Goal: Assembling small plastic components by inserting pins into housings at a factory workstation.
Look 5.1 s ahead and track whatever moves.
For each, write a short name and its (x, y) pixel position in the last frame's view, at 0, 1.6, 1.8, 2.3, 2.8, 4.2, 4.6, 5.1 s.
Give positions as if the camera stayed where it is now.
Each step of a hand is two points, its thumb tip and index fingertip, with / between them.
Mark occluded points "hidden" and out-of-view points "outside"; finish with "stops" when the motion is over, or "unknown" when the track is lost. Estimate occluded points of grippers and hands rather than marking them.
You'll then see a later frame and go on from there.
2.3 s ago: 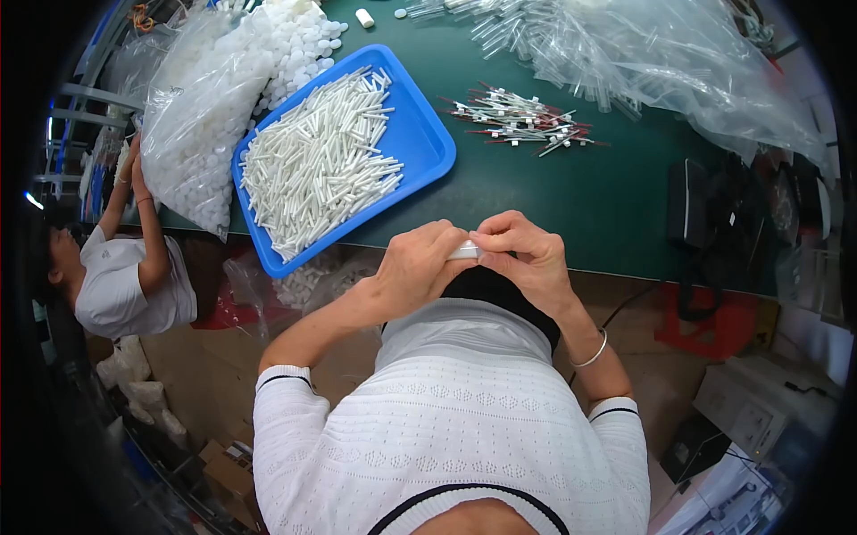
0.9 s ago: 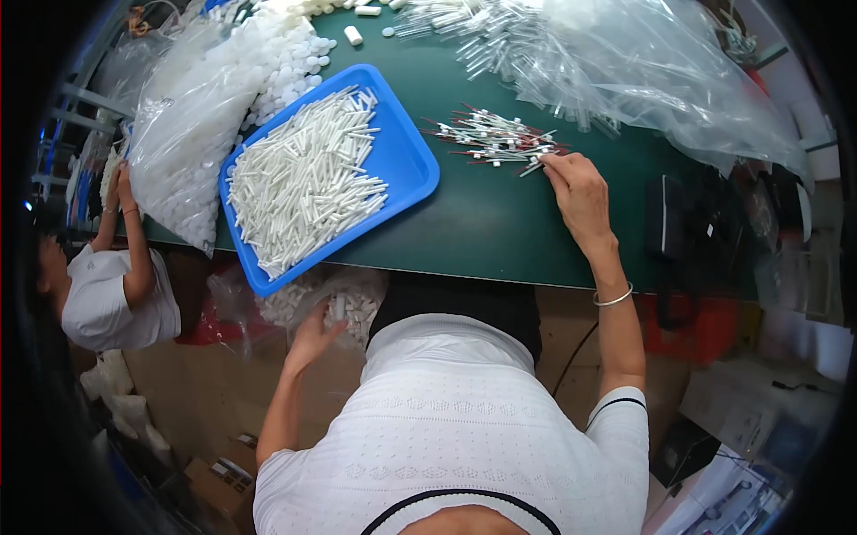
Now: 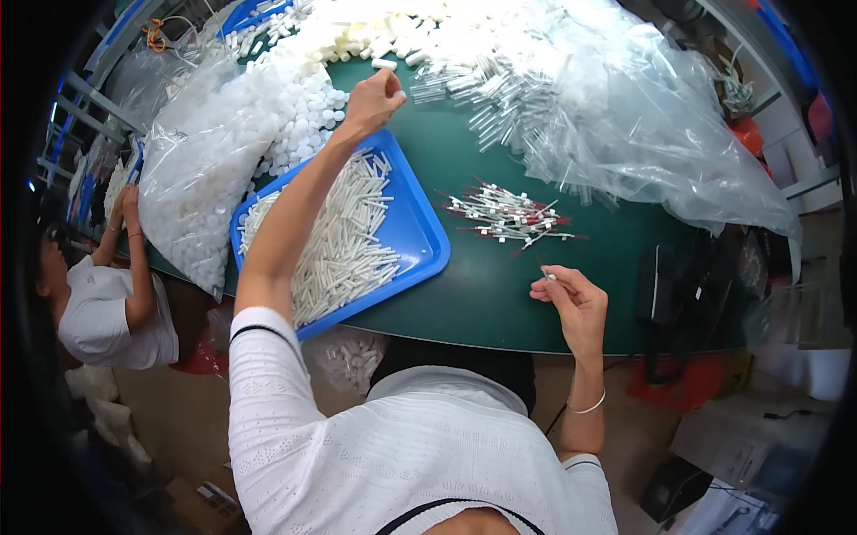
red-wired pin with white collar: (550, 277) (461, 328) (463, 332) (480, 272) (454, 289) hidden hidden hidden
round translucent cap: hidden (459, 325) (471, 321) (495, 265) (461, 285) (490, 281) (485, 293) hidden
thin white sleeve: hidden hidden hidden (432, 271) (440, 287) (467, 278) (464, 301) hidden
left hand: (405, 102)/(402, 93) (451, 329)/(457, 307) (388, 255)/(391, 247) (428, 278)/(431, 266) (432, 291)/(434, 280) (438, 293)/(447, 273) (430, 295)/(444, 281) (459, 273)/(456, 258)
right hand: (550, 280)/(547, 264) (463, 325)/(455, 313) (473, 327)/(461, 314) (501, 274)/(493, 250) (462, 289)/(464, 276) (497, 284)/(484, 270) (488, 294)/(478, 282) (475, 285)/(482, 265)

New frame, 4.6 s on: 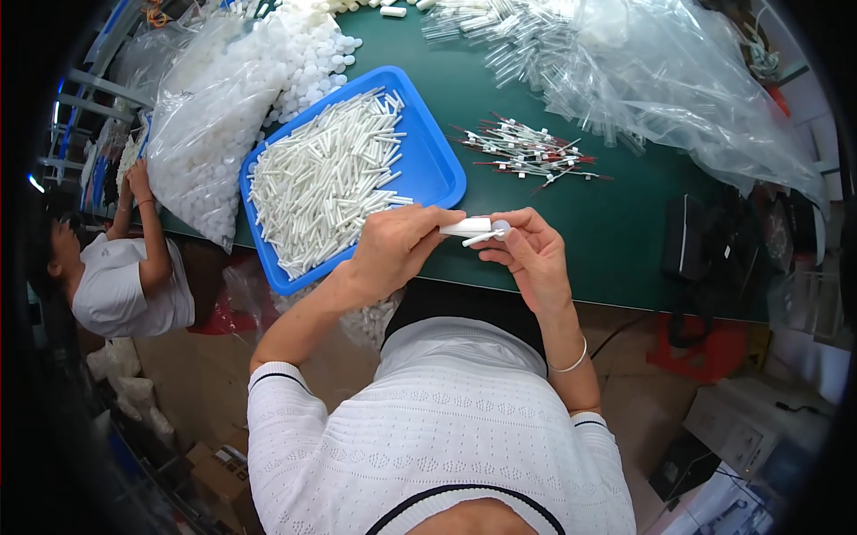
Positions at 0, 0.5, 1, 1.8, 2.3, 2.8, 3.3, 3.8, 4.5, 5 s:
round translucent cap: (501, 230) hidden hidden hidden (501, 265) (498, 270) (492, 281) (500, 237) (509, 253) (499, 256)
white foam cylinder: (466, 227) (476, 210) (531, 209) (495, 253) (485, 265) (481, 268) (478, 281) (491, 261) (502, 280) (493, 283)
clear plastic tube: hidden hidden (457, 65) (471, 251) (483, 265) (481, 268) (478, 281) (491, 261) (502, 280) (493, 283)
left hand: (442, 233)/(456, 216) (472, 208)/(470, 193) (453, 73)/(446, 63) (481, 261)/(489, 245) (485, 258)/(474, 274) (483, 285)/(482, 266) (485, 289)/(476, 285) (484, 232)/(503, 276) (490, 248)/(516, 291) (490, 257)/(513, 285)
right hand: (505, 230)/(493, 218) (490, 222)/(498, 199) (537, 221)/(535, 195) (505, 265)/(508, 241) (506, 265)/(507, 261) (505, 273)/(502, 260) (497, 287)/(491, 272) (510, 279)/(525, 229) (500, 294)/(518, 250) (480, 293)/(504, 249)

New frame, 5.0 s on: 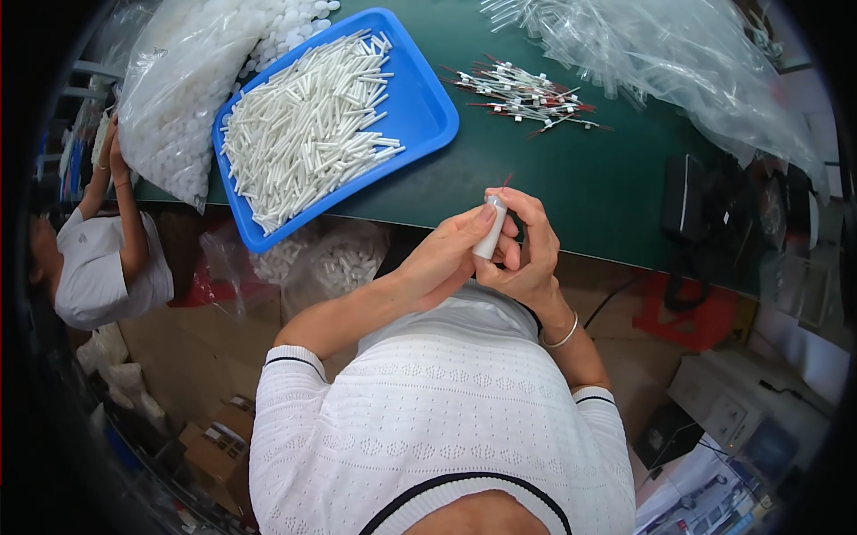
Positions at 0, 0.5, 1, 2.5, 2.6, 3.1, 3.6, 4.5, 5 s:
round translucent cap: (495, 202) (410, 197) hidden hidden hidden hidden hidden hidden hidden
white foam cylinder: (489, 231) (409, 224) hidden hidden hidden hidden hidden hidden hidden
clear plastic tube: (489, 231) (409, 224) hidden hidden hidden hidden hidden hidden hidden
red-wired pin with white collar: (588, 124) (588, 124) (597, 138) (487, 192) (486, 194) (472, 192) (480, 184) (496, 167) (467, 176)
round translucent cap: hidden hidden hidden (450, 169) (450, 170) (464, 188) (473, 200) (511, 164) (475, 175)
left hand: (486, 202)/(511, 234) (404, 208)/(428, 216) (341, 272)/(347, 265) (437, 168)/(452, 153) (440, 171)/(452, 154) (456, 195)/(464, 178) (396, 144)/(400, 132) (447, 178)/(452, 167) (451, 182)/(463, 152)
right hand: (474, 244)/(502, 193) (489, 225)/(491, 175) (599, 149)/(603, 142) (488, 202)/(494, 201) (487, 202)/(493, 201) (468, 195)/(470, 192) (472, 207)/(459, 197) (518, 172)/(516, 148) (472, 182)/(475, 164)

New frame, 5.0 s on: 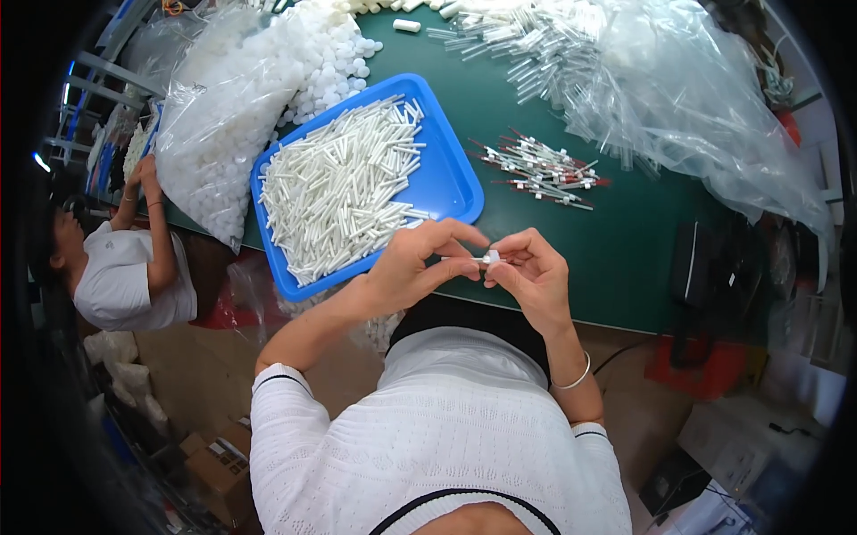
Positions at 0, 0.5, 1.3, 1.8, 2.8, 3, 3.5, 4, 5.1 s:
round translucent cap: (494, 258) (554, 244) (505, 252) hidden hidden hidden (500, 290) (503, 294) hidden
thin white sleeve: (471, 261) (527, 242) (476, 257) hidden hidden hidden hidden hidden hidden
white foam cylinder: (407, 25) (404, 26) (476, 251) (484, 242) (501, 256) (485, 276) (490, 291) (488, 294) (381, 313)
clear plastic tube: hidden hidden hidden hidden (460, 249) (462, 270) (485, 288) (485, 292) (380, 312)
left hand: (472, 264)/(484, 236) (398, 33)/(403, 29) (457, 254)/(465, 241) (474, 244)/(475, 228) (471, 262)/(489, 240) (474, 284)/(484, 262) (482, 286)/(482, 290) (489, 308)/(488, 289) (388, 318)/(393, 312)
right hand: (491, 265)/(494, 247) (555, 251)/(553, 227) (513, 254)/(502, 240) (491, 256)/(501, 235) (505, 268)/(509, 247) (497, 284)/(499, 262) (502, 292)/(503, 286) (505, 303)/(503, 284) (566, 235)/(568, 218)

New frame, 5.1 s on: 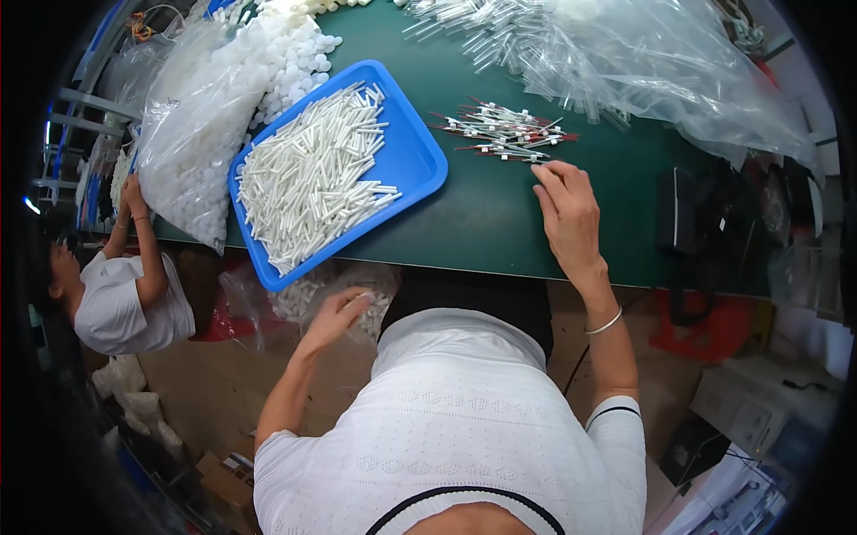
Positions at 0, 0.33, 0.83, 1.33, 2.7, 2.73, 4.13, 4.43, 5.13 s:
red-wired pin with white collar: (534, 160) (529, 180) (555, 179) (471, 213) (456, 233) (455, 233) (449, 205) (459, 189) hidden
round translucent cap: hidden hidden hidden (436, 185) (449, 234) (446, 236) (464, 205) (472, 198) (528, 174)
thin white sleeve: hidden hidden hidden hidden hidden hidden (432, 207) (451, 194) (503, 169)
left hand: (374, 299)/(380, 294) (358, 323)/(357, 310) (322, 75)/(323, 65) (419, 178)/(439, 167) (449, 246)/(453, 225) (447, 248)/(450, 225) (430, 212)/(431, 205) (448, 189)/(453, 182) outside
right hand: (538, 189)/(536, 171) (542, 183)/(542, 179) (557, 188)/(559, 180) (477, 221)/(484, 226) (455, 238)/(452, 236) (455, 238)/(449, 235) (458, 212)/(464, 206) (465, 208)/(467, 191) (524, 178)/(520, 168)

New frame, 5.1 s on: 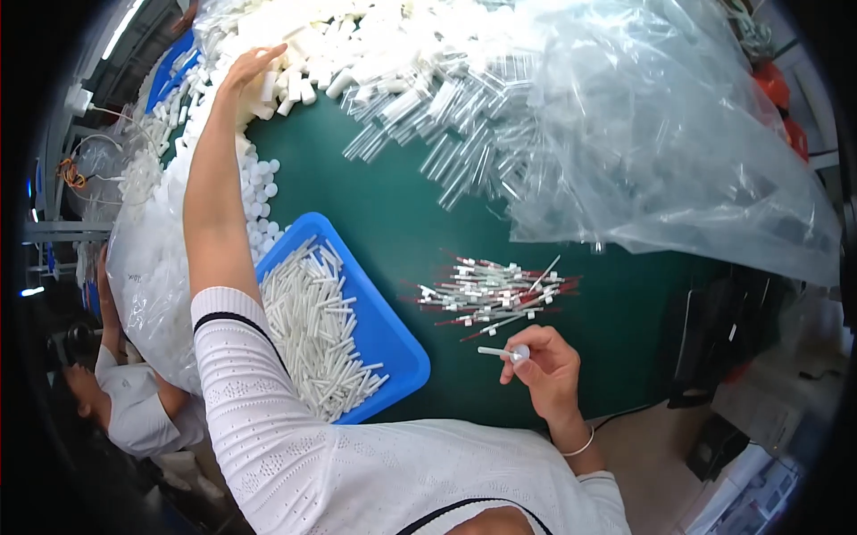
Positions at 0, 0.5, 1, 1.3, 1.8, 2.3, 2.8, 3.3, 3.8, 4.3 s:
round translucent cap: (520, 353) (514, 353) (522, 391) (504, 404) (490, 408) hidden hidden hidden (482, 425) (476, 433)
thin white sleeve: (491, 350) (481, 353) (494, 389) (478, 405) (462, 417) hidden hidden hidden hidden hidden
white foam cylinder: hidden hidden (434, 354) (470, 405) (460, 411) (485, 392) (493, 402) (469, 423) (468, 427) (462, 435)
clear plastic tube: hidden hidden hidden hidden hidden hidden (458, 384) (450, 418) (466, 427) (462, 435)
bunch of white foam cylinders: (288, 74) (334, 156) (314, 219) stops
left hand: (287, 47)/(274, 52) (326, 112)/(298, 99) (425, 362)/(435, 327) (462, 413)/(462, 394) (453, 422)/(451, 403) (457, 189)/(437, 181) (458, 403)/(474, 369) (458, 427)/(469, 408) (463, 427)/(464, 423) (466, 440)/(464, 429)
right hand: (515, 364)/(511, 342) (511, 367)/(509, 337) (529, 399)/(515, 375) (516, 411)/(499, 391) (482, 418)/(483, 402) (497, 397)/(493, 385) (506, 408)/(499, 393) (486, 428)/(478, 424) (485, 432)/(482, 425) (483, 435)/(473, 431)

